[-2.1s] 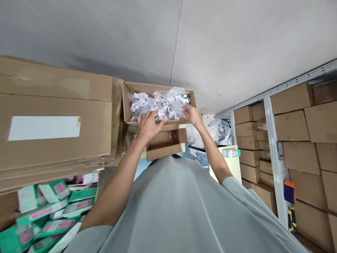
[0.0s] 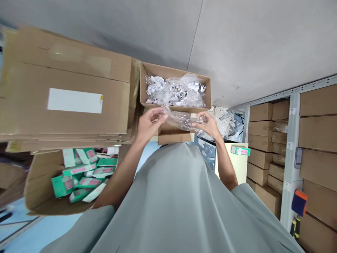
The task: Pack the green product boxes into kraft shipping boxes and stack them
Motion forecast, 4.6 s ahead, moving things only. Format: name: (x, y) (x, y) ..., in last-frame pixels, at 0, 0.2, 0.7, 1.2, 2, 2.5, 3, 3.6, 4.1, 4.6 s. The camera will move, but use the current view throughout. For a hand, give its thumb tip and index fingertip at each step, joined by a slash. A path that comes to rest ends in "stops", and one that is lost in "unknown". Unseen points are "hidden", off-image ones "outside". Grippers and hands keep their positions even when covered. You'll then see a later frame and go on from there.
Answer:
small kraft shipping box: (174, 131) (174, 131) (174, 131) (174, 131) (173, 128) (201, 150) (225, 177) (232, 180) (232, 180) (238, 185)
clear plastic wrap piece: (179, 120) (174, 127) (173, 126) (173, 126) (173, 127) (203, 149) (229, 179) (238, 184) stops
left hand: (165, 118)/(163, 110) (159, 127)/(160, 125) (160, 132)/(164, 128) (162, 129)/(164, 128) unknown
right hand: (193, 122)/(196, 117) (188, 126)/(187, 123) (185, 122)/(184, 120) (183, 128)/(180, 127) (185, 132)/(188, 132) (208, 161)/(209, 162) (228, 190)/(224, 191) (234, 193)/(231, 191) (237, 199)/(234, 198) (248, 206)/(244, 204)

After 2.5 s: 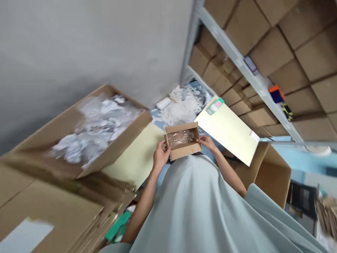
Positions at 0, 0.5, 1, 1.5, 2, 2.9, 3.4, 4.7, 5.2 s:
small kraft shipping box: (183, 139) (220, 133) (229, 128) (229, 128) (234, 127) (230, 128) (230, 128) (233, 130) (222, 130)
green product box: (215, 106) (215, 106) (215, 106) (215, 106) (215, 105) (235, 128) (235, 129) (232, 130) (220, 130)
clear plastic wrap piece: (182, 138) (223, 132) (234, 126) (234, 126) (234, 126) hidden hidden hidden hidden
left hand: (169, 147)/(166, 141) (211, 133)/(210, 126) (223, 125)/(223, 121) (221, 113)/(218, 108) (216, 112)/(212, 106) (230, 125)/(234, 121) (231, 127)/(235, 123) (229, 128)/(226, 121) (214, 131)/(213, 127)
right hand: (195, 140)/(198, 139) (229, 138)/(228, 141) (237, 134)/(234, 135) (241, 135)/(240, 136) (250, 132)/(247, 133) (241, 134)/(241, 129) (243, 136)/(243, 130) (243, 137)/(243, 137) (233, 136)/(233, 136)

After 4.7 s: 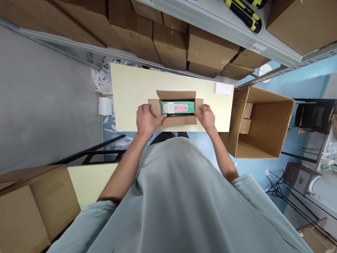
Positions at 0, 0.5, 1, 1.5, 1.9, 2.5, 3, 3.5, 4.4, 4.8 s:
small kraft shipping box: (177, 108) (158, 124) (85, 189) (66, 220) stops
green product box: (178, 108) (158, 122) (85, 187) (66, 218) stops
left hand: (164, 115)/(153, 105) (140, 138)/(137, 131) (81, 214)/(76, 212) outside/(43, 252) outside outside outside outside outside outside
right hand: (197, 112)/(199, 110) (175, 125)/(175, 125) (83, 183)/(85, 181) (21, 233)/(30, 227) outside outside outside outside outside outside

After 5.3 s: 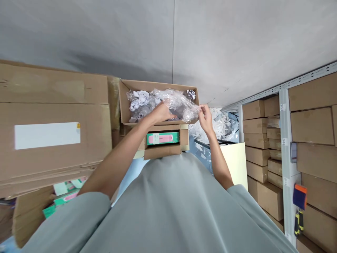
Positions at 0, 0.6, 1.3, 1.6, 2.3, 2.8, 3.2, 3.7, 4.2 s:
crumpled clear plastic wrap: (182, 104) (166, 109) (173, 109) (176, 108) (197, 110) (193, 106) (176, 100) (178, 106) (178, 106)
clear plastic wrap piece: hidden hidden hidden hidden (144, 104) (144, 103) (143, 112) (160, 148) (168, 151)
left hand: (178, 117)/(178, 100) (145, 106)/(140, 103) (172, 116)/(167, 101) (177, 127)/(173, 108) (179, 115)/(178, 94) (158, 108)/(155, 95) (140, 115)/(133, 103) (154, 149)/(144, 129) (169, 156)/(166, 138)
right hand: (199, 108)/(198, 109) (175, 125)/(181, 106) (169, 121)/(176, 106) (175, 102)/(177, 97) (201, 112)/(202, 113) (195, 109)/(199, 102) (160, 107)/(160, 100) (167, 126)/(166, 119) (175, 137)/(177, 137)

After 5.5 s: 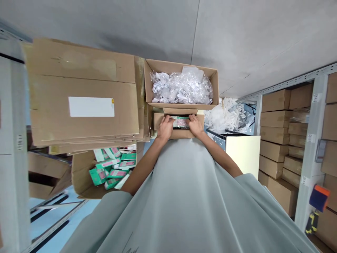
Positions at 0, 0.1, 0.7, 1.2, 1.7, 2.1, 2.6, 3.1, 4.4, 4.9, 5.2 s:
small kraft shipping box: (180, 123) (180, 123) (180, 125) (215, 144) (250, 178) (256, 186) (253, 183) (254, 181) (248, 179) (249, 176) (249, 176)
green product box: (181, 122) (181, 122) (180, 124) (211, 142) (243, 171) (250, 180) (248, 178) (250, 178) hidden hidden hidden
clear plastic wrap piece: (181, 122) (181, 124) (180, 124) (213, 142) (249, 175) (256, 185) (253, 183) (256, 184) hidden hidden hidden
orange and blue tape dispenser: (320, 197) (320, 197) (320, 197) (320, 197) (320, 197) (320, 197) (320, 197) (320, 197) (320, 197) (319, 197) (313, 188)
left hand: (171, 124)/(177, 122) (172, 124)/(177, 121) (160, 126)/(154, 119) (199, 133)/(197, 130) (240, 159)/(240, 155) (248, 170)/(249, 168) (240, 181)/(245, 176) (246, 172)/(259, 167) (249, 170)/(246, 171) (307, 196)/(305, 198) (318, 199)/(319, 204)
right hand: (189, 122)/(187, 123) (189, 122)/(187, 123) (201, 125)/(200, 126) (224, 156)/(221, 157) (248, 188)/(244, 187) (252, 193)/(249, 191) (238, 188)/(245, 183) (247, 186)/(259, 189) (248, 187)/(246, 185) (314, 201)/(317, 199) (311, 195)/(315, 195)

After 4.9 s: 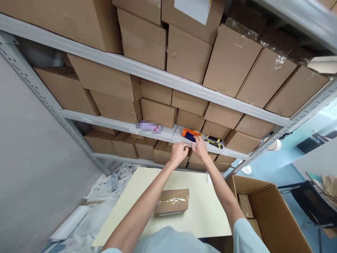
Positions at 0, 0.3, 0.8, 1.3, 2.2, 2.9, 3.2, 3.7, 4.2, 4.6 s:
orange and blue tape dispenser: (191, 135) (189, 134) (189, 148) (185, 183) (179, 205) (185, 204) (183, 194) (182, 195) stops
left hand: (186, 148)/(190, 148) (186, 142)/(191, 141) (181, 161)/(182, 158) (177, 197)/(178, 194) (170, 198)/(170, 200) (153, 203)/(150, 206) (156, 201)/(154, 203) (156, 203)/(154, 205) (159, 205)/(158, 204) (164, 198)/(162, 200)
right hand: (192, 143)/(192, 138) (192, 139)/(193, 135) (188, 153)/(189, 151) (180, 193)/(179, 188) (178, 222)/(183, 215) (185, 211)/(191, 210) (183, 199)/(189, 199) (182, 200)/(188, 200) (178, 199)/(186, 199) (180, 201)/(187, 200)

